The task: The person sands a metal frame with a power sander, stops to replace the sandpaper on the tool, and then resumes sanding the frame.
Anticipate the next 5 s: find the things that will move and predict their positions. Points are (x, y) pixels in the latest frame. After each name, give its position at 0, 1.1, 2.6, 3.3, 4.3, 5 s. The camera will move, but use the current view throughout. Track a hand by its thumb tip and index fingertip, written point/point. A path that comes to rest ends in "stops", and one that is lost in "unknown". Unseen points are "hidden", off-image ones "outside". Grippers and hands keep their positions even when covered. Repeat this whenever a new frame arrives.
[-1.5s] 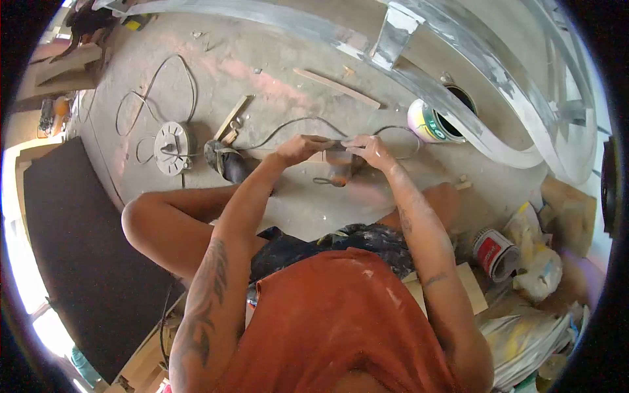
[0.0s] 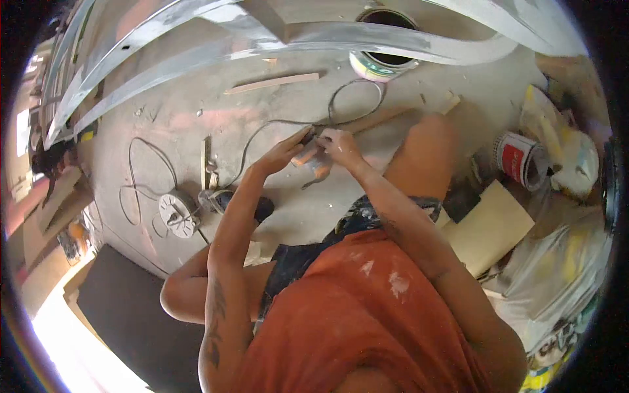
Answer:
orange and grey power sander: (314, 157) (316, 156) (316, 156) (309, 154) (313, 151) (267, 148)
left hand: (304, 145)/(309, 126) (309, 138)/(310, 125) (307, 138)/(310, 125) (303, 137)/(306, 127) (309, 145)/(303, 125) (257, 182)/(215, 145)
right hand: (317, 136)/(323, 138) (318, 140)/(321, 137) (320, 141)/(325, 140) (317, 139)/(310, 119) (323, 139)/(328, 128) (292, 109)/(277, 119)

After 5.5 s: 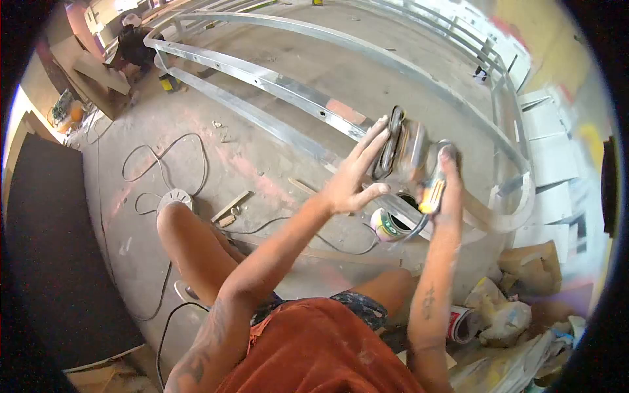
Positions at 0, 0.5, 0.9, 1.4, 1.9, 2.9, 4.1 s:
orange and grey power sander: (415, 159) (425, 134) (378, 105) (336, 88) (339, 83) (347, 96) (342, 85)
left hand: (385, 180)/(384, 127) (306, 115)/(323, 92) (287, 111)/(308, 89) (277, 101)/(289, 80) (269, 84)/(282, 74) (286, 69)/(284, 72) (284, 69)/(284, 72)
right hand: (439, 153)/(436, 147) (428, 116)/(444, 94) (372, 90)/(378, 65) (329, 74)/(328, 51) (335, 70)/(336, 48) (344, 82)/(346, 60) (341, 73)/(339, 52)

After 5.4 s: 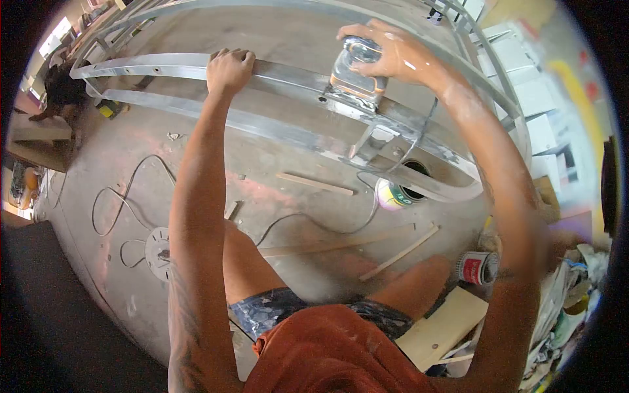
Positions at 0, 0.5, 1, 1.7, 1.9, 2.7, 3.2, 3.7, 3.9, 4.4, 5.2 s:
orange and grey power sander: (358, 75) (346, 62) (345, 64) (370, 78) (387, 80) (347, 67) (363, 68) (354, 64) (366, 72) (368, 73) (369, 78)
right hand: (357, 65)/(342, 34) (346, 52)/(331, 23) (345, 56)/(330, 26) (371, 66)/(357, 36) (391, 69)/(380, 39) (347, 55)/(338, 22) (364, 54)/(356, 24) (350, 49)/(347, 18) (361, 54)/(357, 25) (365, 55)/(362, 26) (370, 62)/(363, 31)

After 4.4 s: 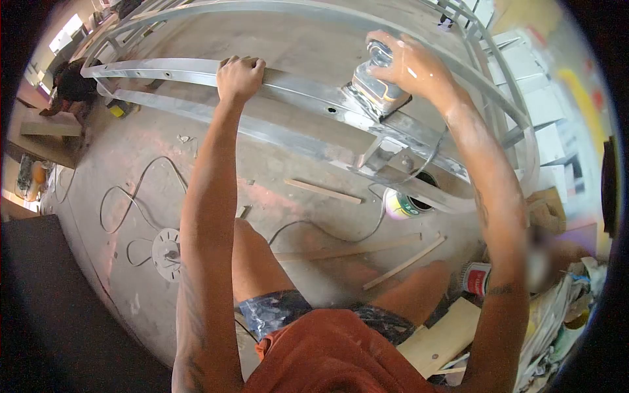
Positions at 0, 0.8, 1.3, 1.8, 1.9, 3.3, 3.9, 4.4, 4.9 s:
orange and grey power sander: (377, 84) (378, 91) (373, 95) (381, 105) (387, 106) (415, 108) (364, 77) (371, 82) (365, 78)
right hand: (374, 67)/(372, 37) (379, 74)/(373, 43) (383, 91)/(364, 58) (399, 103)/(373, 72) (403, 106)/(377, 74) (426, 109)/(408, 73) (364, 66)/(354, 34) (376, 71)/(365, 38) (368, 67)/(359, 36)

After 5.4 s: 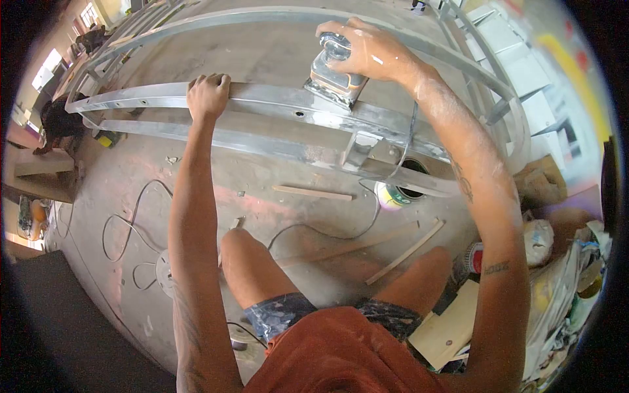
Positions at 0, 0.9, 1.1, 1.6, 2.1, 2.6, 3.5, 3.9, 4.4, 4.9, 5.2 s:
orange and grey power sander: (336, 73) (336, 68) (334, 74) (321, 76) (320, 74) (309, 74) (323, 82) (346, 80) (326, 68) (313, 70) (319, 70)
right hand: (337, 61)/(322, 30) (339, 54)/(329, 24) (338, 62)/(326, 30) (318, 64)/(304, 34) (313, 64)/(300, 33) (302, 63)/(289, 33) (321, 70)/(306, 38) (345, 64)/(336, 33) (322, 53)/(314, 23) (311, 56)/(304, 24) (315, 56)/(307, 24)

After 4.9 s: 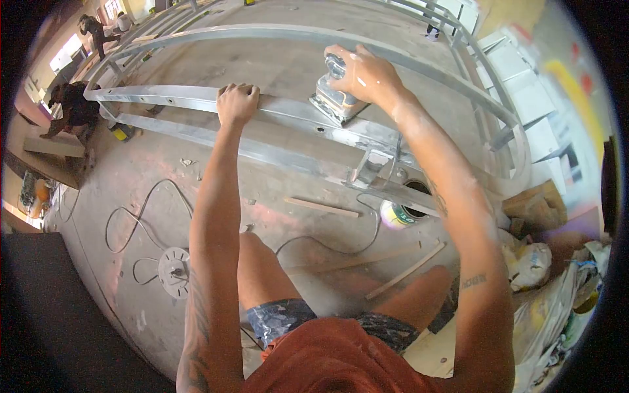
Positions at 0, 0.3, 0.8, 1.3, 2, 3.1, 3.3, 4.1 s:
orange and grey power sander: (338, 92) (343, 93) (333, 92) (372, 104) (335, 98) (339, 103) (329, 100) (360, 97)
right hand: (337, 79)/(333, 50) (341, 80)/(336, 50) (331, 81)/(327, 49) (371, 91)/(367, 61) (330, 83)/(326, 53) (335, 89)/(330, 58) (326, 86)/(322, 57) (358, 83)/(356, 54)

